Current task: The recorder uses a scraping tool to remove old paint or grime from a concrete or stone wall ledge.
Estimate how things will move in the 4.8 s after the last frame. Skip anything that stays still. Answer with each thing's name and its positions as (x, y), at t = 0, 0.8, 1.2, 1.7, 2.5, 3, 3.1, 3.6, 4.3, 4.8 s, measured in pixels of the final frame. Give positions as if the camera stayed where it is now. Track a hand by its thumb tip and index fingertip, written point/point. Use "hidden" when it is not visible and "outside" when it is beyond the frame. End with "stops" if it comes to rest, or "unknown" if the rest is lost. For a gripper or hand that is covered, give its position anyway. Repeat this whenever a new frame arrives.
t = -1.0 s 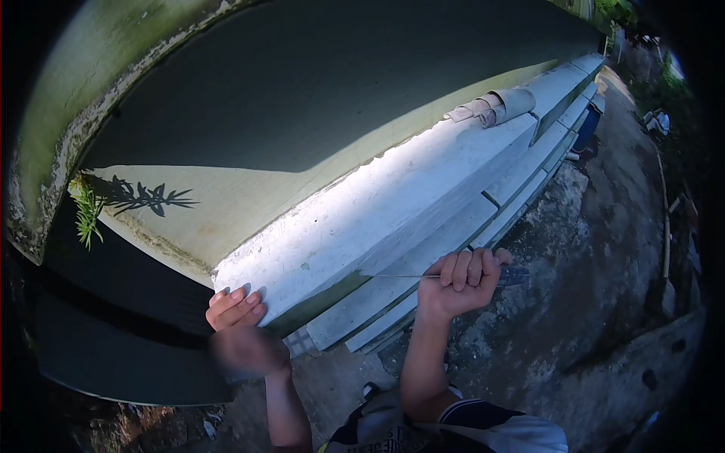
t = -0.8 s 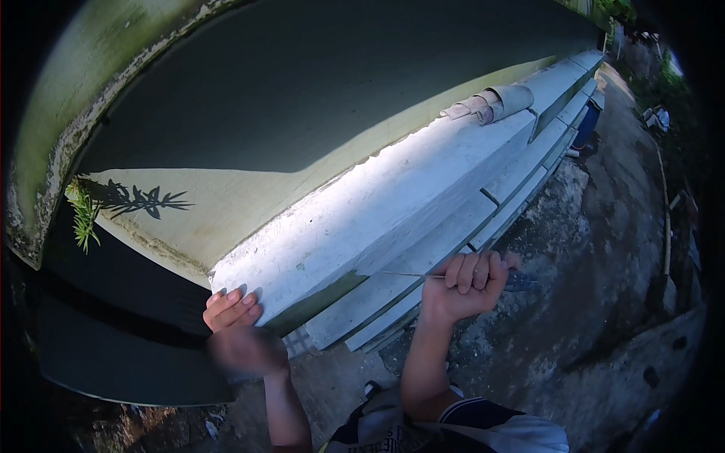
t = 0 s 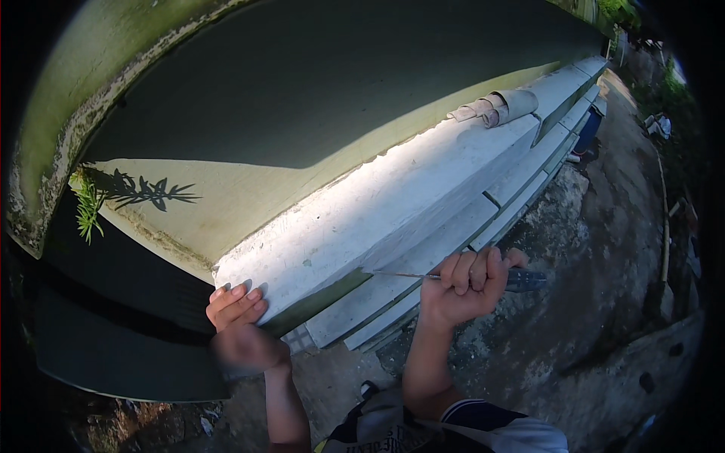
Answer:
metal scraper with blue-grey handle: (460, 277) (463, 276) (476, 275) (468, 290) (458, 285) (467, 289) (460, 281) (455, 293) (502, 280) (474, 264)
right hand: (507, 254)/(516, 264) (502, 249)/(510, 257) (499, 252)/(510, 261) (480, 266)/(493, 277) (495, 261)/(502, 273) (487, 263)/(500, 270) (498, 259)/(509, 268) (483, 268)/(493, 276) (519, 257)/(528, 271) (514, 226)/(516, 239)

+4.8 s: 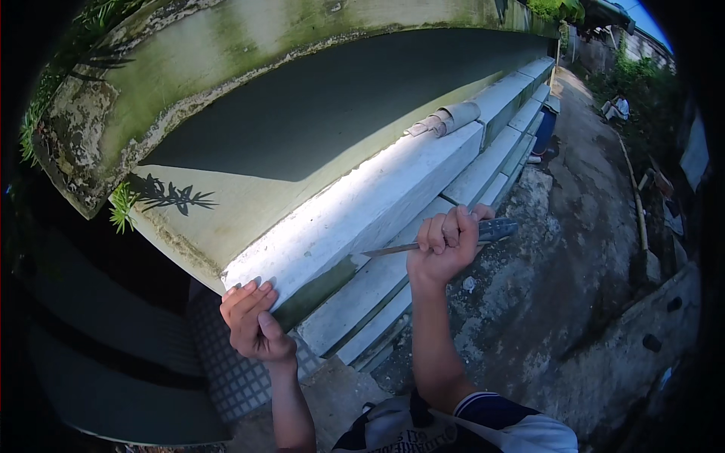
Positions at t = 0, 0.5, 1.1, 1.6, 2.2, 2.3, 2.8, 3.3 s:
metal scraper with blue-grey handle: (442, 241) (448, 232) (441, 228) (462, 225) (439, 233) (438, 231) (432, 241) (449, 234)
left hand: (263, 311)/(270, 294) (273, 303)/(278, 287) stops
right hand: (469, 205)/(472, 214) (465, 198)/(476, 203) (469, 197)/(482, 204) (476, 192)/(490, 198) (463, 198)/(477, 203) (465, 196)/(478, 202) (454, 207)/(469, 213) (483, 204)/(494, 212)

